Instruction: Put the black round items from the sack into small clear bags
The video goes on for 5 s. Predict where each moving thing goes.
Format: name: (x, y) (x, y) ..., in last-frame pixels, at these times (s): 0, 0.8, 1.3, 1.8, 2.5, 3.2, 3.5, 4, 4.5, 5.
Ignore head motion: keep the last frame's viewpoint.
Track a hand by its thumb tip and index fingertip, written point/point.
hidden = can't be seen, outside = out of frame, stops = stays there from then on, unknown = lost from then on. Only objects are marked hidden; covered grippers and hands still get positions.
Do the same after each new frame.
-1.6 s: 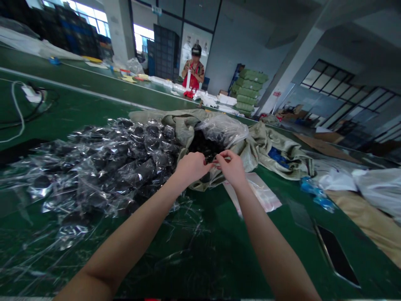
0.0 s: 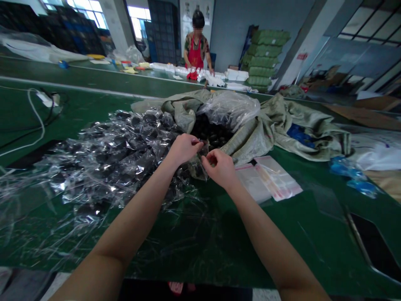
small clear bag containing a black round item: (200, 161) (204, 160) (207, 156) (208, 157) (208, 154) (211, 161) (210, 162) (211, 163) (212, 163) (212, 156)
left hand: (202, 144)/(200, 149) (202, 142)/(200, 147) (201, 138)/(198, 149) (200, 138)/(198, 150) (200, 137)/(197, 138) (212, 148)/(214, 149) (211, 148)/(213, 150) (210, 147)/(212, 148) (212, 147)/(214, 148) (197, 127)/(195, 131)
right hand: (203, 158)/(206, 161) (212, 155)/(212, 158) (219, 150)/(219, 152) (221, 149)/(221, 149) (219, 145)/(217, 147) (216, 148)/(212, 150) (216, 149)/(213, 152) (217, 149)/(213, 152) (219, 149)/(216, 152) (222, 145)/(220, 148)

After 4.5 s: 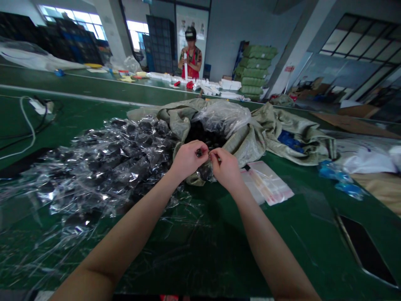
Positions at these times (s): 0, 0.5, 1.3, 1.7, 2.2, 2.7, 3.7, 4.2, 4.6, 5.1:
small clear bag containing a black round item: (206, 169) (206, 162) (224, 161) (213, 153) (210, 151) (204, 159) (213, 182) (209, 187) stops
left hand: (205, 154)/(208, 155) (190, 135)/(189, 139) (211, 158)/(211, 153) (205, 143)/(205, 147) (203, 142)/(202, 144) (198, 152)/(196, 154) (209, 180)/(205, 182) (205, 184)/(202, 187) (204, 191)/(203, 187) (202, 191)/(201, 189)
right hand: (212, 155)/(209, 159) (215, 152)/(213, 154) (235, 143)/(231, 145) (233, 139)/(231, 145) (222, 147)/(223, 149) (211, 160)/(212, 157) (219, 177)/(222, 175) (216, 190)/(216, 186) stops

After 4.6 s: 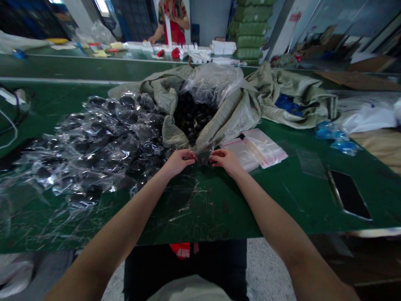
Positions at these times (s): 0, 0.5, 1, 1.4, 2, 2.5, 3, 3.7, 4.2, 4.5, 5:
left hand: (198, 161)/(197, 158) (196, 162)/(195, 160) (196, 153)/(196, 155) (195, 153)/(195, 154) (194, 155)/(192, 153) (199, 160)/(195, 163) (199, 159)/(194, 163) (198, 162)/(195, 164) (199, 158)/(197, 157) (200, 159)/(198, 160) (201, 155)/(197, 158)
right hand: (209, 158)/(211, 155) (211, 159)/(213, 154) (211, 157)/(212, 152) (213, 152)/(214, 153) (216, 154)/(215, 154) (217, 151)/(219, 148) (214, 158)/(217, 149) (213, 160)/(215, 152) (211, 159)/(209, 154) (211, 160)/(211, 157) (213, 158)/(216, 155)

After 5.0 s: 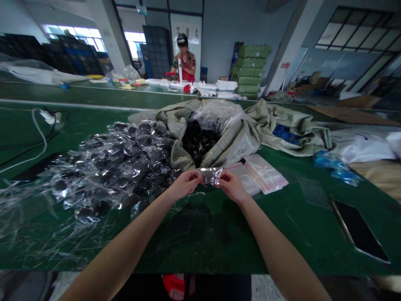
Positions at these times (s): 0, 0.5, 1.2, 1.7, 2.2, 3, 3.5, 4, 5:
small clear bag containing a black round item: (211, 176) (209, 175) (184, 154) (142, 121) hidden hidden hidden hidden hidden
small clear plastic bag: hidden hidden (245, 177) (245, 177) (248, 175) (240, 177) (223, 175) (198, 152) (195, 140)
left hand: (205, 178)/(200, 180) (205, 176)/(200, 178) (191, 162)/(187, 166) (144, 127)/(137, 126) unknown
right hand: (216, 182)/(218, 179) (217, 177)/(218, 177) (215, 177)/(217, 174) (235, 172)/(238, 169) (235, 176)/(240, 178) (235, 176)/(237, 178) (232, 164)/(233, 166) (213, 156)/(214, 154) (210, 144)/(209, 146)

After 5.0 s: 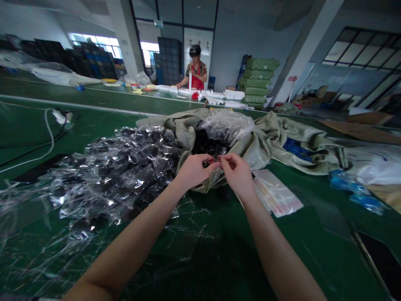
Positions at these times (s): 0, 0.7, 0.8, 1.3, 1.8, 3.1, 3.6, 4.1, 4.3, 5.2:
small clear plastic bag: (217, 170) (214, 172) (213, 171) (235, 151) (251, 132) (214, 172) (214, 169) (216, 164) stops
black round item: (221, 195) (221, 195) (221, 195) (221, 195) (221, 195) (218, 156) stops
left hand: (219, 165)/(216, 163) (214, 164)/(215, 164) (213, 163)/(214, 164) (211, 160)/(209, 164) (210, 158)/(209, 163) (206, 162)/(204, 162) (206, 160)/(205, 162) (207, 158)/(206, 161) (209, 158)/(208, 161) (211, 162)/(211, 166)
right hand: (222, 159)/(219, 161) (220, 161)/(221, 166) (219, 162)/(222, 167) (230, 165)/(233, 171) (231, 167)/(236, 173) (217, 163)/(224, 156) (215, 168)/(221, 158) (216, 169)/(216, 160) (217, 167)/(217, 158) (226, 160)/(230, 155)

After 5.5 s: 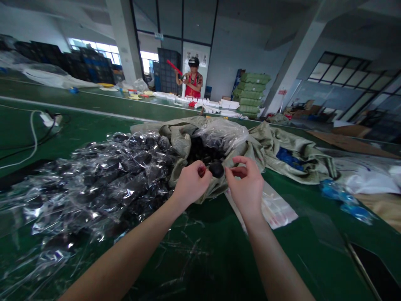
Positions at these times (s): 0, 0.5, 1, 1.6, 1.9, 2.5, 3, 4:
small clear plastic bag: (216, 178) (220, 181) (219, 180) (214, 184) (211, 183) (208, 179) stops
black round item: (216, 170) (220, 173) (220, 179) (214, 180) (212, 178) (206, 177) stops
left hand: (208, 171)/(207, 176) (211, 173)/(209, 178) (209, 175)/(205, 182) (204, 175)/(203, 182) (201, 171)/(201, 179) (200, 168)/(199, 178) stops
right hand: (229, 168)/(232, 161) (230, 168)/(237, 159) (231, 173)/(236, 163) (223, 175)/(223, 168) (222, 173)/(221, 166) (218, 171)/(217, 165) (215, 180)/(214, 185) (218, 172)/(219, 175)

